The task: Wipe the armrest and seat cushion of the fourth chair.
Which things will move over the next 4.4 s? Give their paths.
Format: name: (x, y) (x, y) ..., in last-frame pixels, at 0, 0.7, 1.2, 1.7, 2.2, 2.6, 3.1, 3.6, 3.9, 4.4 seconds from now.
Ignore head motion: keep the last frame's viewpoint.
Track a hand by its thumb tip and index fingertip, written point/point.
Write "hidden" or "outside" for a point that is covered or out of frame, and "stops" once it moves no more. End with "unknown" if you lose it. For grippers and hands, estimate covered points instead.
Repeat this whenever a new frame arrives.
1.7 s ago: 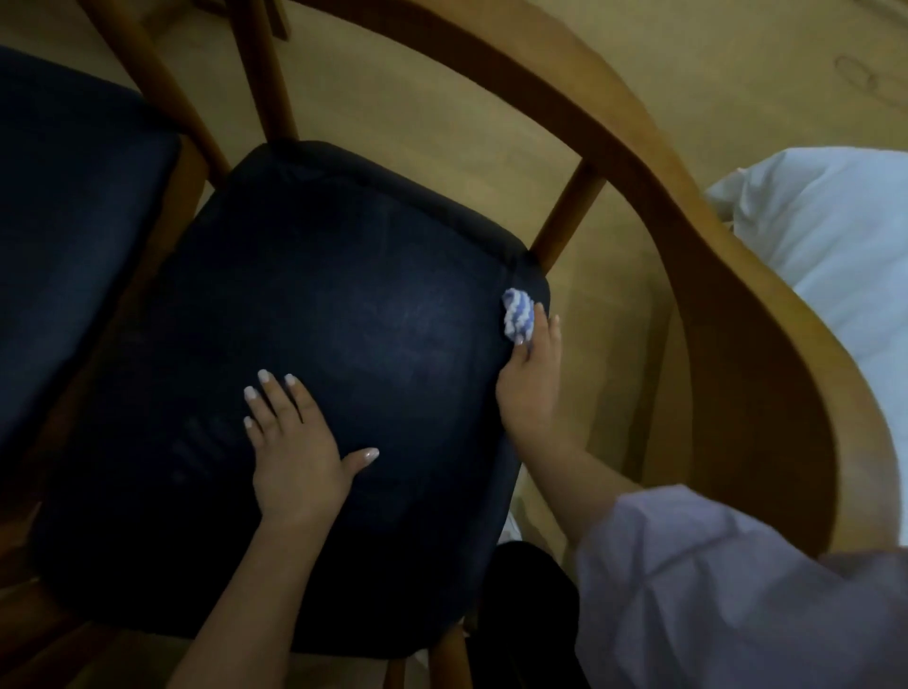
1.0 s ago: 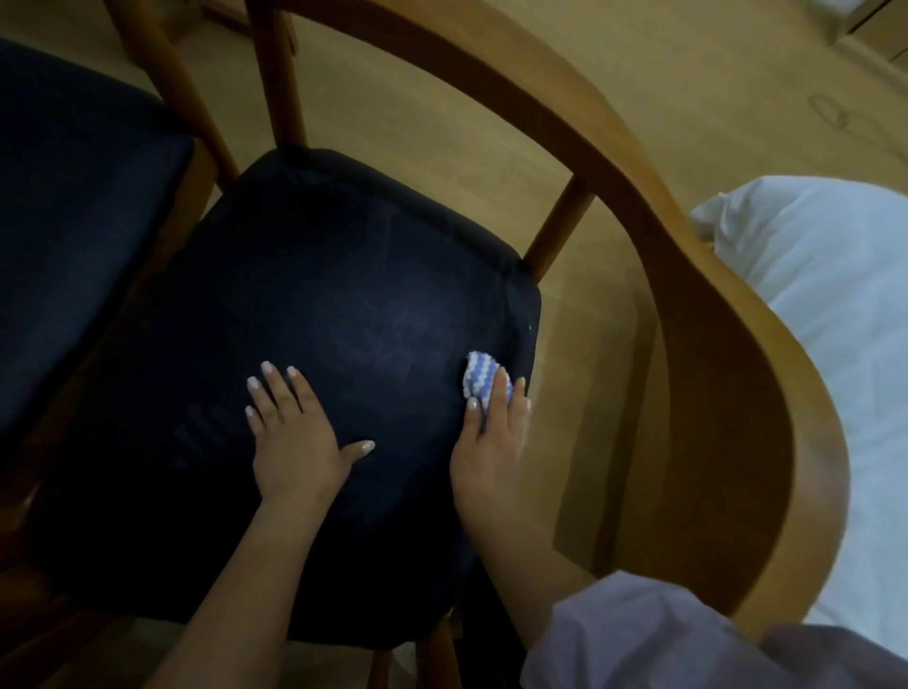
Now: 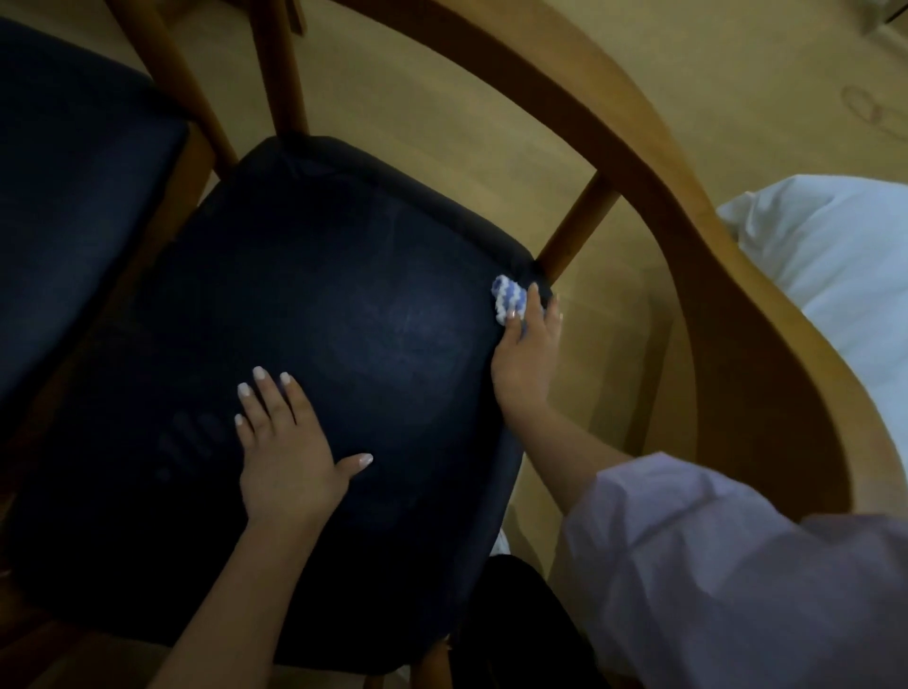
blue and white striped cloth: (511, 301) (470, 328) (462, 300) (458, 238) (440, 181) (412, 221) (366, 269) (309, 155) (298, 132) (312, 197)
left hand: (373, 442)/(276, 371) (373, 440)/(270, 369) (373, 439)/(272, 369) (373, 493)/(283, 408) (370, 437)/(272, 369) stops
right hand: (520, 315)/(537, 282) (467, 349)/(494, 310) (470, 319)/(484, 278) (472, 250)/(479, 217) (456, 189)/(453, 180) (430, 240)/(424, 202) (388, 278)/(367, 239) (329, 155)/(322, 131) (316, 131)/(309, 126) (333, 213)/(319, 179)

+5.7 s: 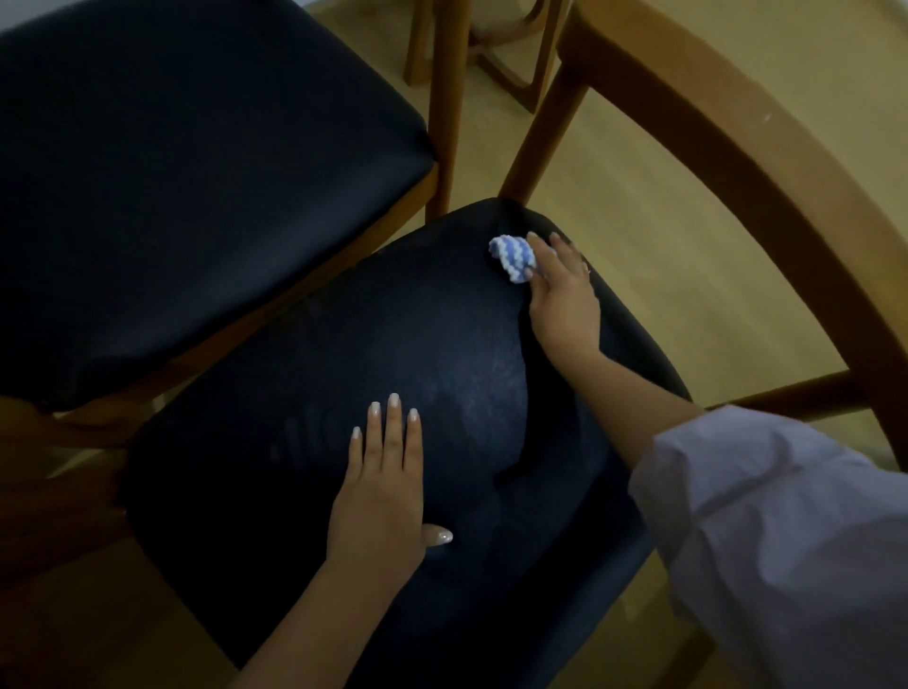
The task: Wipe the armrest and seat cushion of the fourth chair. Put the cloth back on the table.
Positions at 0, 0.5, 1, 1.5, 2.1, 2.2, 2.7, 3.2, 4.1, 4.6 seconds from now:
blue and white striped cloth: (516, 259) (523, 262) (521, 429) (554, 469) hidden hidden hidden hidden hidden hidden
left hand: (460, 553)/(405, 418) (442, 573)/(394, 442) (442, 540)/(389, 446) unknown
right hand: (536, 272)/(536, 232) (540, 281)/(540, 242) (533, 451)/(528, 405) (611, 496)/(587, 400) unknown

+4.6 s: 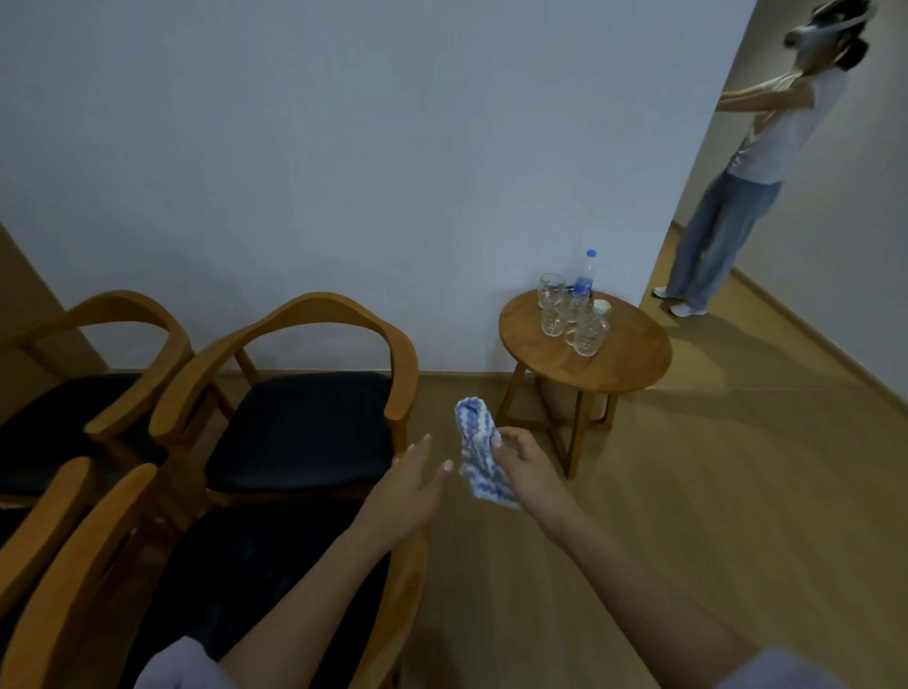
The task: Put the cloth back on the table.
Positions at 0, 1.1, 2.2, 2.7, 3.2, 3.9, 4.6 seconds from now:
blue and white striped cloth: (482, 453) (488, 461) (478, 481) (475, 478) (512, 458) (671, 382) (669, 330)
left hand: (452, 460)/(431, 430) (472, 459)/(473, 448) (477, 463)/(469, 453) (472, 459)/(469, 448) (504, 433)/(500, 434) (663, 363)/(657, 366) (662, 315)/(657, 316)
right hand: (494, 435)/(487, 433) (507, 441)/(512, 438) (513, 441)/(504, 442) (497, 452)/(485, 454) (525, 440)/(522, 436) (680, 367)/(671, 370) (673, 319)/(668, 322)

